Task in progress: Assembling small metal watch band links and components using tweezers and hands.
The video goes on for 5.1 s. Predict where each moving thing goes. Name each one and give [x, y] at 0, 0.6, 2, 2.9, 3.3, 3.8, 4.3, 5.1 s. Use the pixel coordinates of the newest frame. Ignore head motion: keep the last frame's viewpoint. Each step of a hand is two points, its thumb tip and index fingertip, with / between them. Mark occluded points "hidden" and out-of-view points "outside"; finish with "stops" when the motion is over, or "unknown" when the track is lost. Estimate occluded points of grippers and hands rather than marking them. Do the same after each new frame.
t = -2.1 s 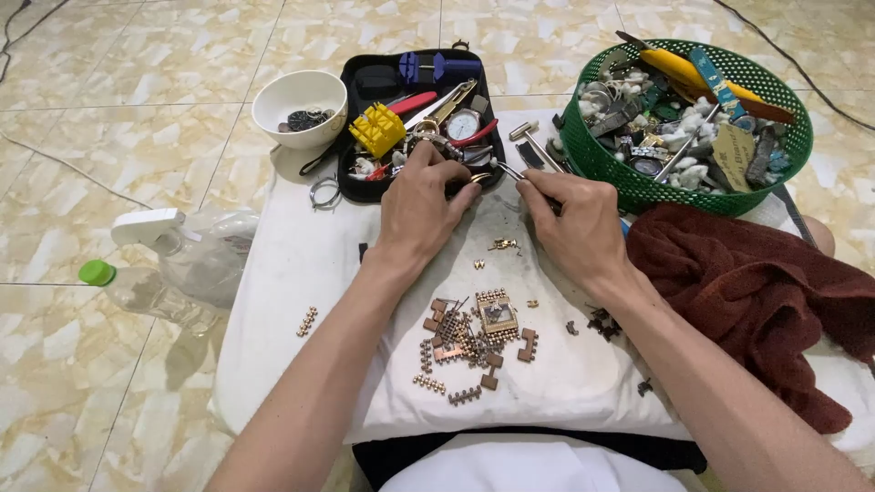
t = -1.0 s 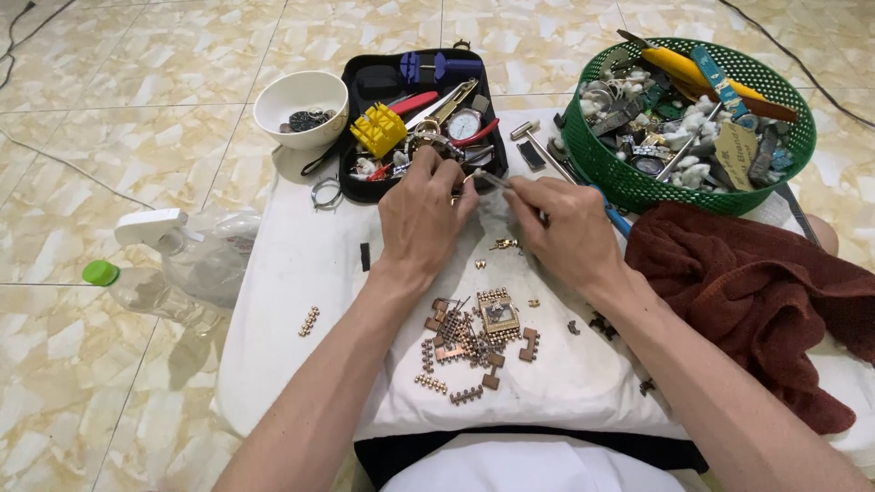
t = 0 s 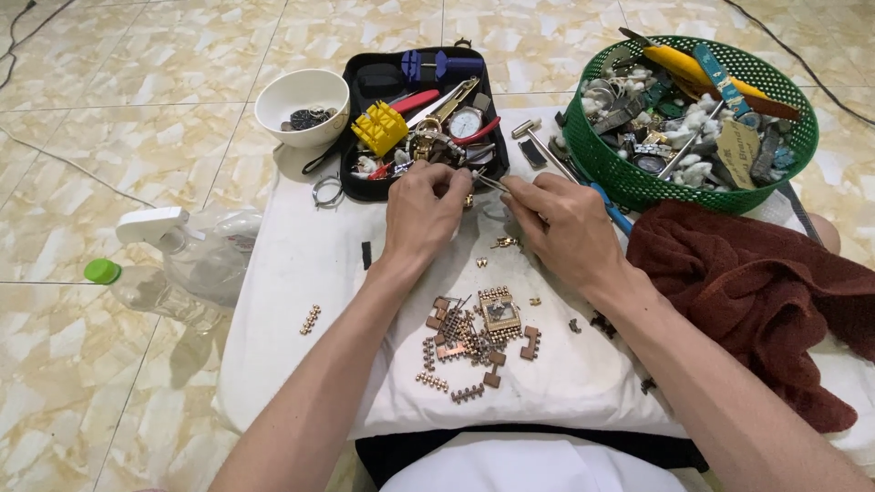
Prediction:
right hand: [511, 194]/[500, 192] [511, 192]/[502, 183] [508, 206]/[503, 205] [512, 196]/[508, 199] [515, 193]/[507, 193] [510, 203]/[497, 200] [506, 204]/[497, 211] [510, 199]/[495, 195]

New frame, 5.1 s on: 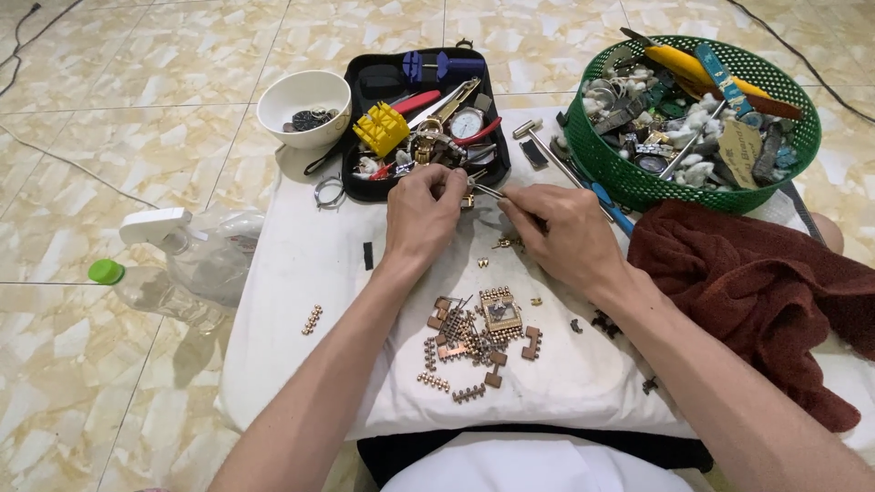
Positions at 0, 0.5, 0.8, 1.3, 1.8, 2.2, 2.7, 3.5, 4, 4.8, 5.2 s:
curved metal tweezers: [503, 198] [504, 197] [520, 181] [504, 198] [508, 192] [507, 193] [511, 189] [515, 185] [518, 182] [524, 175] [519, 181]
left hand: [460, 175]/[464, 195] [459, 178]/[465, 198] [460, 175]/[465, 194] [458, 172]/[468, 160] [460, 187]/[482, 174] [459, 167]/[472, 169] [471, 179]/[483, 173] [467, 181]/[479, 171] stops
right hand: [509, 198]/[495, 194] [511, 199]/[500, 199] [523, 187]/[514, 184] [510, 201]/[498, 201] [513, 195]/[501, 197] [511, 196]/[501, 195] [515, 191]/[503, 184] [519, 188]/[509, 181] [525, 188]/[512, 178] [530, 179]/[516, 174] [524, 187]/[509, 182]

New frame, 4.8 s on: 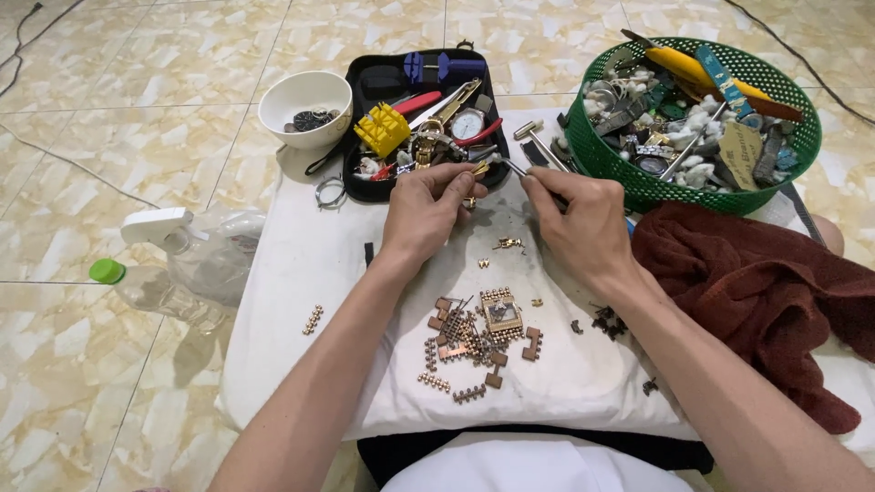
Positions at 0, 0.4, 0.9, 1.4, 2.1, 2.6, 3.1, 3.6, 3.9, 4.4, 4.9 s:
curved metal tweezers: [525, 175] [520, 181] [512, 186] [512, 187] [522, 179] [518, 181] [521, 179] [528, 174] [528, 175] [529, 175] [525, 182]
long curved gold clasp blade: [480, 168] [478, 167] [475, 165] [478, 167] [479, 164] [477, 164] [477, 163] [480, 163] [469, 175] stops
left hand: [467, 180]/[479, 169] [465, 178]/[477, 167] [465, 175]/[477, 167] [464, 173]/[482, 171] [463, 175]/[485, 178] [459, 172]/[482, 178] [462, 169]/[481, 174] [474, 173]/[477, 166] [470, 173]/[470, 164] [469, 183]/[464, 175] [458, 211]/[458, 200]

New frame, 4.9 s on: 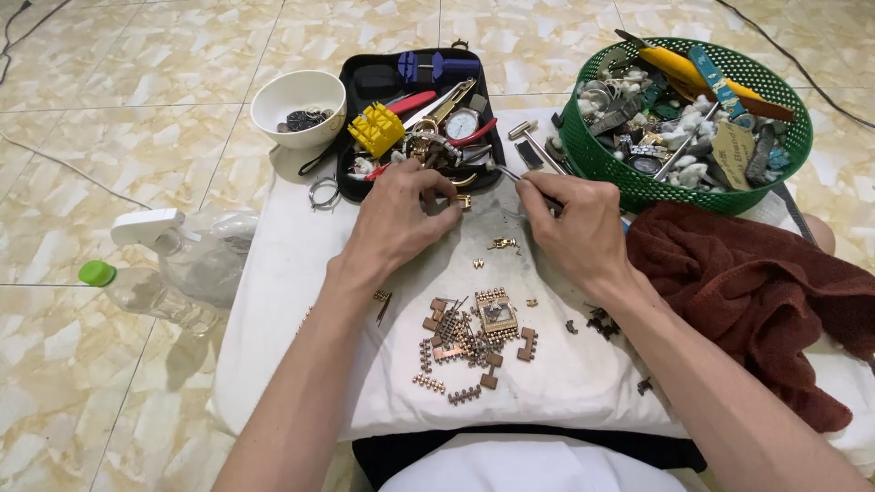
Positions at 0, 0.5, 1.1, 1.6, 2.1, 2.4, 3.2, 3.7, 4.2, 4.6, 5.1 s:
curved metal tweezers: [521, 182] [517, 198] [518, 194] [525, 183] [538, 191] [536, 214] [508, 191] [505, 189] [511, 184] [508, 194] [509, 191]
small gold watch buckle: [462, 201] [466, 210] [473, 200] [474, 177] [475, 176] [469, 176] [478, 173] [475, 178] [475, 184] stops
left hand: [454, 211]/[453, 200] [462, 219]/[458, 204] [471, 211]/[468, 199] [466, 174]/[479, 175] [467, 175]/[464, 163] [460, 176]/[479, 162] [466, 176]/[483, 165] [467, 182]/[482, 170] [469, 186]/[480, 172] stops
right hand: [524, 183]/[515, 174] [521, 192]/[512, 187] [526, 191]/[517, 187] [534, 181]/[522, 179] [540, 193]/[535, 192] [541, 214]/[536, 209] [517, 198]/[506, 195] [511, 198]/[508, 197] stops

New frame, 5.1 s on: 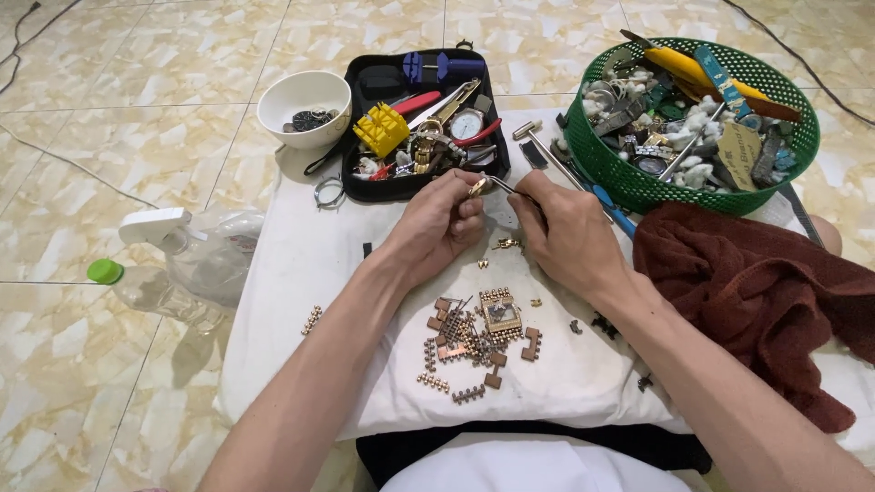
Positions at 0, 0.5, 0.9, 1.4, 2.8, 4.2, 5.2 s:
left hand: [472, 191]/[481, 175] [473, 189]/[482, 175] [474, 187]/[483, 175] [471, 189]/[478, 173] [480, 167]/[484, 181] [469, 181]/[475, 181] [479, 185]/[486, 180]

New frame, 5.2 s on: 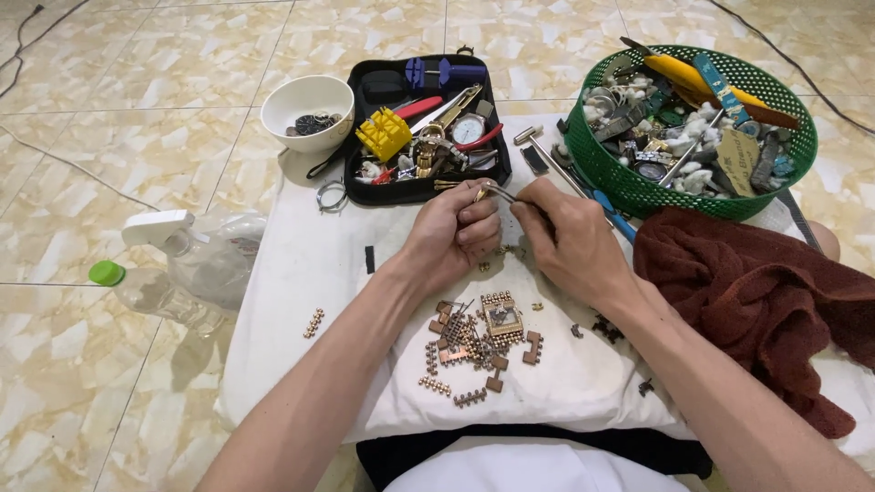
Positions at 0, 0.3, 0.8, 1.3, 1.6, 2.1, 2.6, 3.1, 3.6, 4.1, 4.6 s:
left hand: [480, 185]/[487, 181] [483, 187]/[492, 180] [483, 188]/[493, 180] [484, 186]/[494, 180] [482, 175]/[492, 170] [493, 196]/[498, 180] [499, 200]/[510, 186] stops

